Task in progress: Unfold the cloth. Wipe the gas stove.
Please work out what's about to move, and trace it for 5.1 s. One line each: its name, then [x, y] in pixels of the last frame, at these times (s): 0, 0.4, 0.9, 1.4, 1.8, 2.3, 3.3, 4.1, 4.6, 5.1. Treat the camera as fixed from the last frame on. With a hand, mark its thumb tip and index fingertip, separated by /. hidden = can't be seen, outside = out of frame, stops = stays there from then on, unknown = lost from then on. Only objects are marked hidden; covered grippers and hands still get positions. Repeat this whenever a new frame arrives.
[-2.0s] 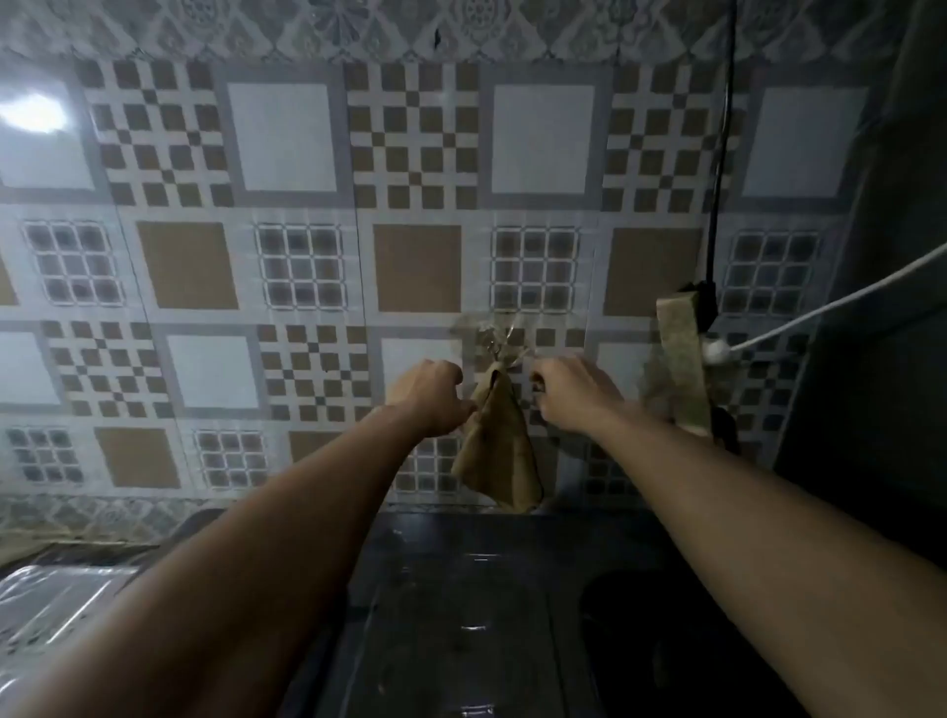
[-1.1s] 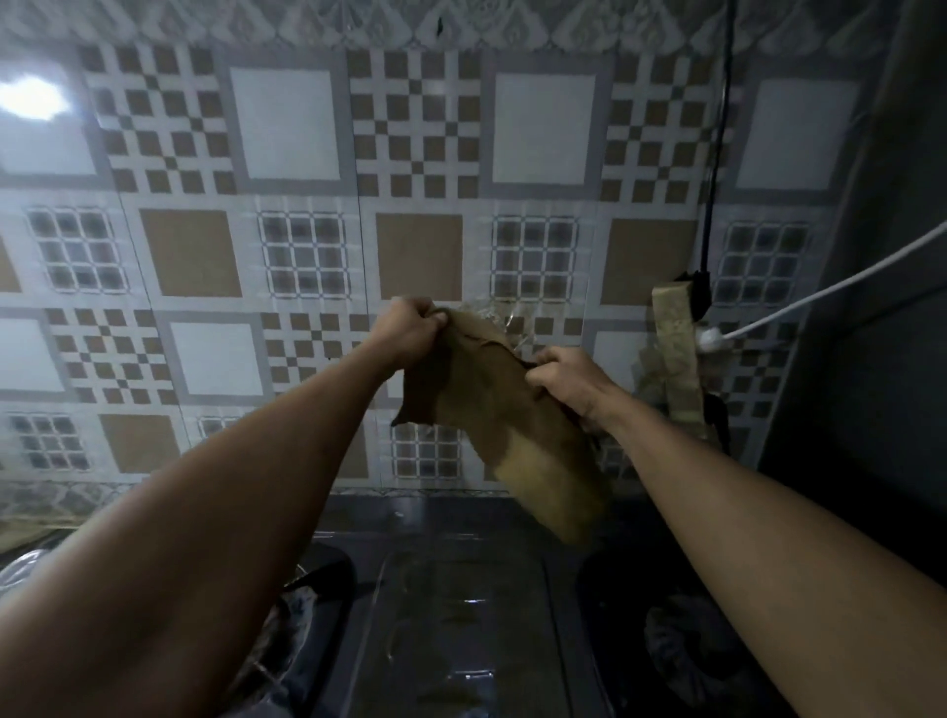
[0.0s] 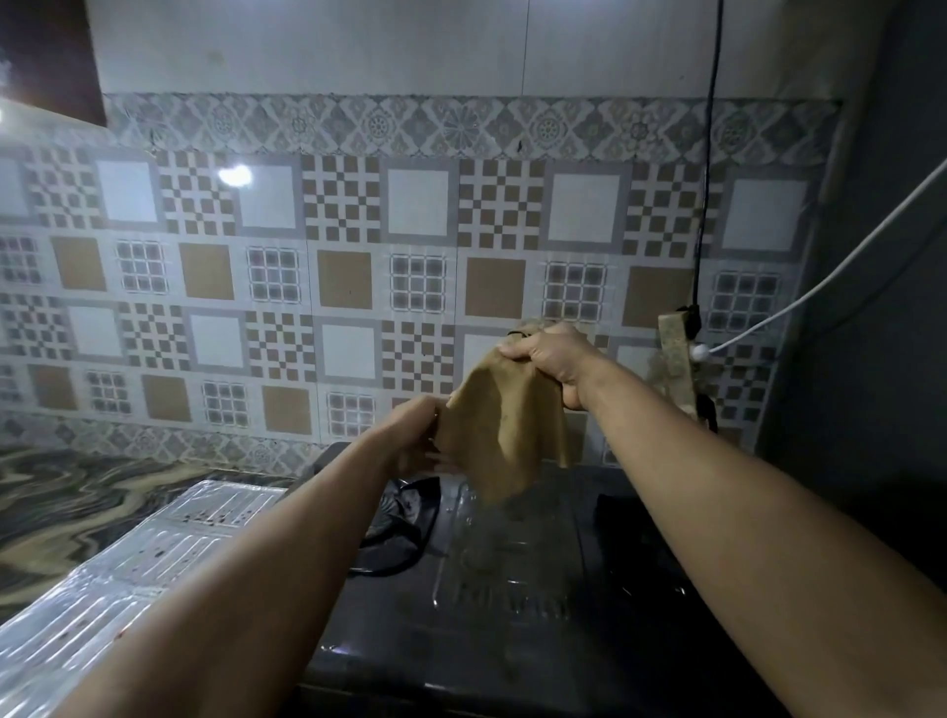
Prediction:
tan cleaning cloth: [503, 415] [478, 428] [415, 425] [397, 392] [402, 399] [393, 418] [478, 441] [415, 469] [378, 462] [330, 473]
left hand: [459, 419]/[462, 429] [419, 353]/[415, 365] [356, 346]/[354, 345] [332, 350]/[331, 345] [344, 362]/[347, 362] [411, 359]/[410, 380] [363, 439]/[344, 436] [340, 466]/[319, 446] [332, 468]/[310, 460] [329, 468]/[292, 457]
right hand: [498, 351]/[502, 348] [548, 360]/[538, 370] [496, 377]/[494, 376] [461, 349]/[463, 339] [458, 351]/[462, 356] [435, 364]/[409, 381] [485, 386]/[468, 412] [400, 464]/[402, 442] [364, 460]/[359, 441] [301, 469]/[296, 454]

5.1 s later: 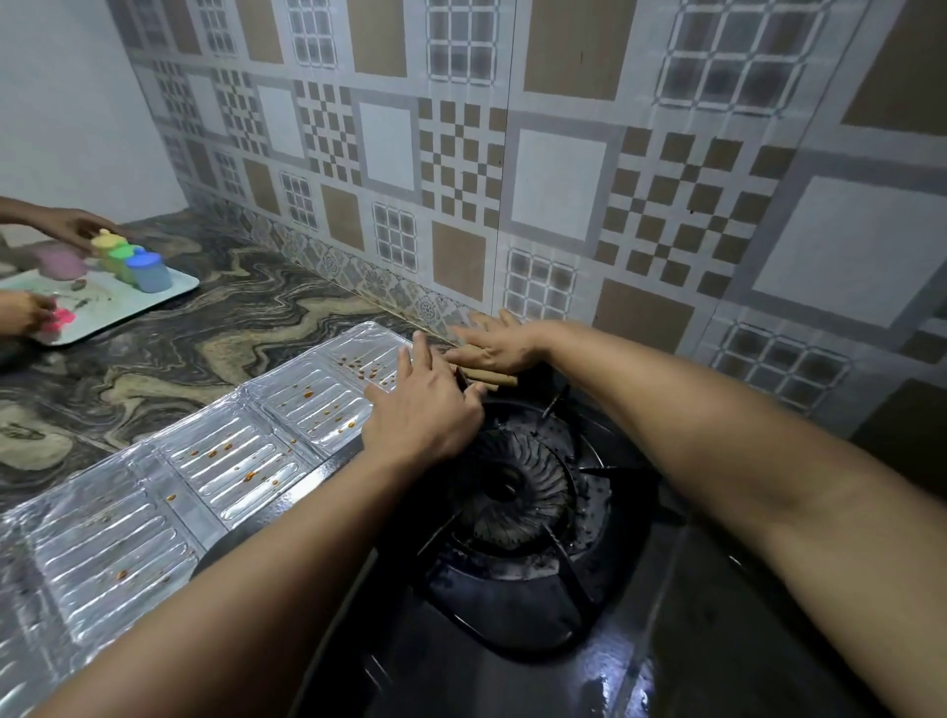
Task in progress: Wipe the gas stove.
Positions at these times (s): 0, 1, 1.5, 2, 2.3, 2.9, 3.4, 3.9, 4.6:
tan cleaning cloth: [484, 375] [592, 390] [482, 367] [559, 371] [646, 432] [702, 515] [686, 653] outside outside
left hand: [477, 378]/[433, 342] [480, 381]/[444, 354] [478, 381]/[440, 344] [477, 377]/[450, 336] [477, 379]/[467, 341] [511, 405]/[481, 364] [545, 454]/[515, 434] [510, 450]/[473, 417] [409, 383]/[409, 395]
right hand: [445, 360]/[449, 330] [584, 391]/[585, 347] [446, 352]/[461, 325] [566, 383]/[572, 337] [629, 431]/[647, 375] [666, 501]/[693, 443] [601, 687]/[641, 551] outside/[619, 598] outside/[421, 678]

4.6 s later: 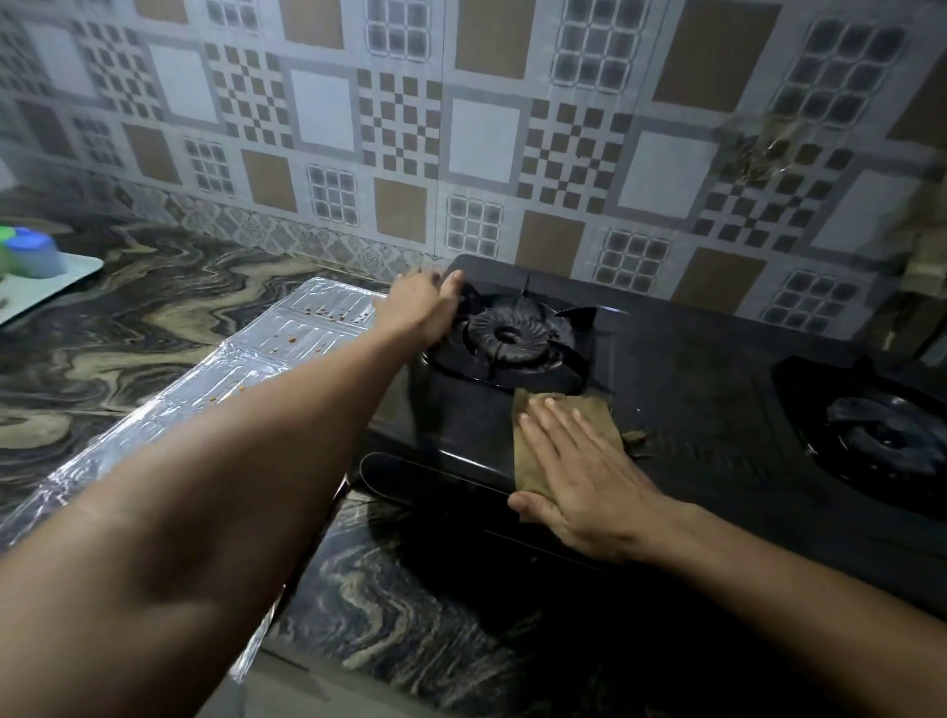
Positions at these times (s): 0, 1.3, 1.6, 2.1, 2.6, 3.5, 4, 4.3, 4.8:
tan cleaning cloth: [562, 444] [412, 345] [379, 388] [392, 345] [388, 329] [422, 304] [451, 272] [494, 273] [566, 290]
left hand: [455, 269]/[438, 289] [311, 397]/[343, 423] [318, 433]/[339, 423] [325, 413]/[341, 412] [383, 376]/[370, 401] [382, 386]/[373, 387] [413, 290]/[407, 302] [458, 274]/[442, 261] [479, 281]/[452, 286]
right hand: [517, 495]/[521, 405] [333, 369]/[366, 368] [379, 396]/[366, 385] [392, 362]/[387, 361] [398, 346]/[388, 349] [420, 311]/[400, 318] [457, 271]/[439, 264] [506, 279]/[483, 266] [577, 296]/[561, 287]

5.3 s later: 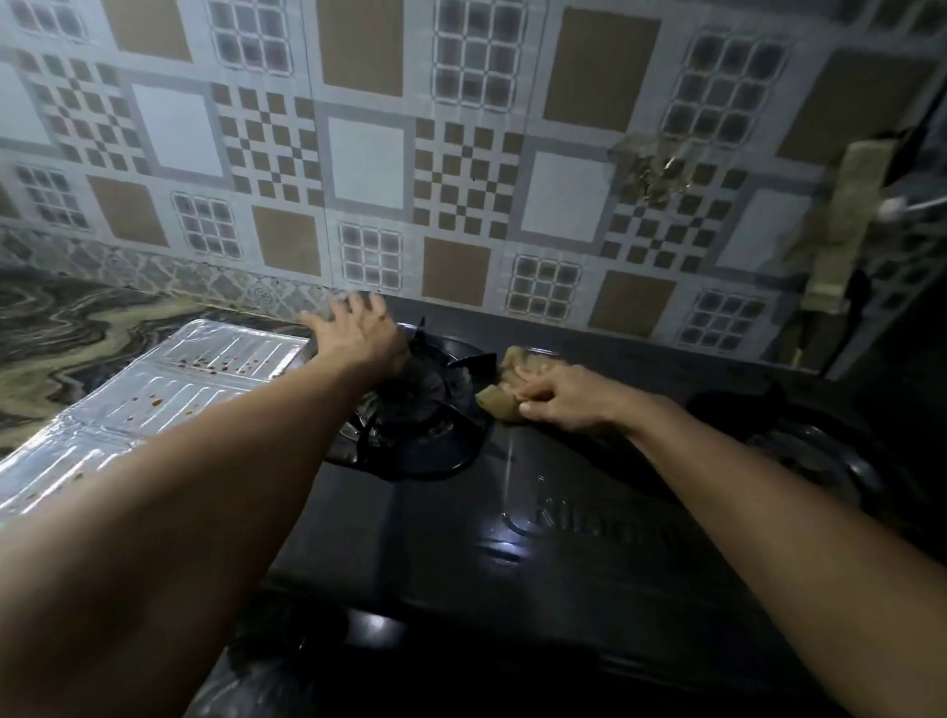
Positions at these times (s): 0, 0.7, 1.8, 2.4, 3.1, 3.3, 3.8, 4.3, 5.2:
tan cleaning cloth: [513, 388] [526, 343] [620, 360] [779, 380] [869, 431] [873, 437] outside outside [941, 673]
left hand: [401, 335]/[368, 291] [492, 329]/[449, 304] [544, 351]/[519, 339] [754, 370]/[729, 348] [802, 397]/[781, 380] [795, 394]/[771, 368] [821, 429]/[794, 368] [825, 485]/[789, 438] [755, 474]/[771, 421]
right hand: [517, 403]/[504, 386] [523, 345]/[510, 327] [635, 370]/[608, 346] [787, 390]/[762, 368] [859, 417]/[859, 424] [865, 418]/[867, 433] outside outside [870, 631]/[898, 582]

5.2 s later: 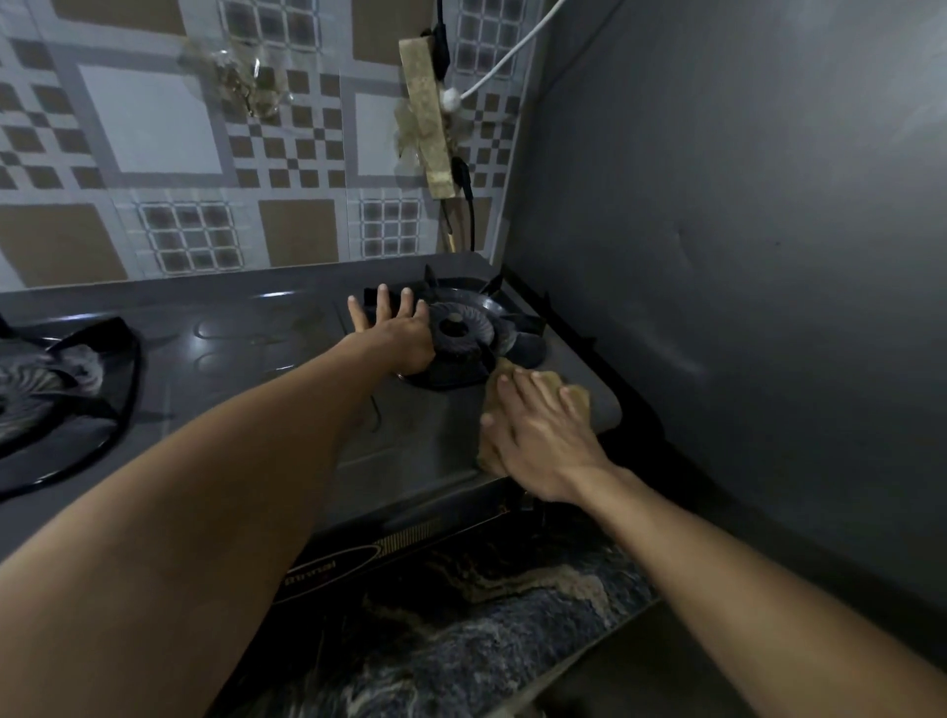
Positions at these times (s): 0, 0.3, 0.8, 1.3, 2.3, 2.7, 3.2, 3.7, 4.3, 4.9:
tan cleaning cloth: [530, 415] [559, 398] [526, 418] [389, 430] [318, 317] [192, 330] [286, 310] [230, 394] [286, 329] [268, 343]
left hand: [413, 339]/[417, 294] [439, 328]/[418, 299] [438, 320]/[415, 298] [265, 301]/[252, 295] [114, 320]/[104, 324] [95, 334]/[98, 329] [91, 334]/[85, 324] [93, 334]/[90, 326] [92, 335]/[90, 326] [94, 337]/[97, 333]
right hand: [486, 411]/[505, 372] [539, 391]/[550, 360] [491, 416]/[489, 391] [330, 441]/[339, 386] [264, 313]/[285, 282] [138, 333]/[118, 303] [228, 301]/[234, 277] [175, 408]/[179, 402] [338, 240]/[328, 225] [259, 325]/[218, 309]

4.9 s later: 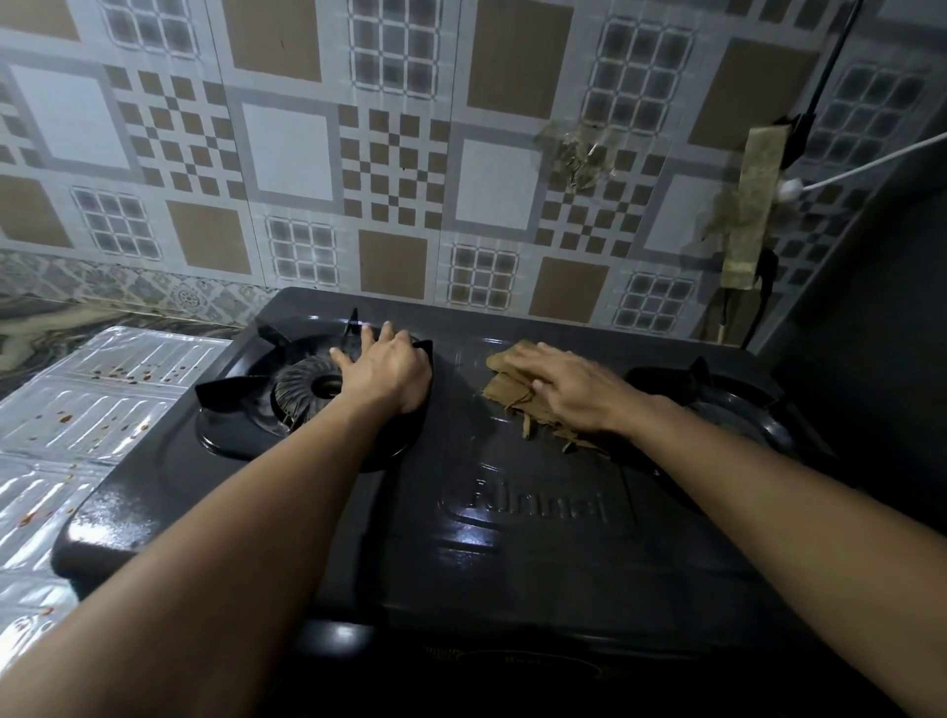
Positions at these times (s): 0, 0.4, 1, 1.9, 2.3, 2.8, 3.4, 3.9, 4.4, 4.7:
tan cleaning cloth: [533, 395] [519, 375] [556, 402] [499, 523] [633, 566] [658, 592] [888, 590] [827, 624] [571, 597] [478, 561]
left hand: [412, 352]/[408, 345] [414, 351]/[406, 340] [415, 347]/[403, 338] [414, 336]/[403, 336] [465, 358]/[456, 311] [591, 454]/[576, 468] [663, 511]/[646, 495] [655, 540]/[647, 480] [415, 502]/[409, 466] [183, 517]/[154, 477]
right hand: [534, 378]/[503, 354] [495, 355]/[499, 329] [535, 381]/[553, 352] [448, 526]/[451, 453] [591, 561]/[598, 484] [633, 599]/[630, 520] [879, 557]/[872, 510] [831, 653]/[798, 545] [535, 602]/[514, 512] [436, 565]/[420, 483]

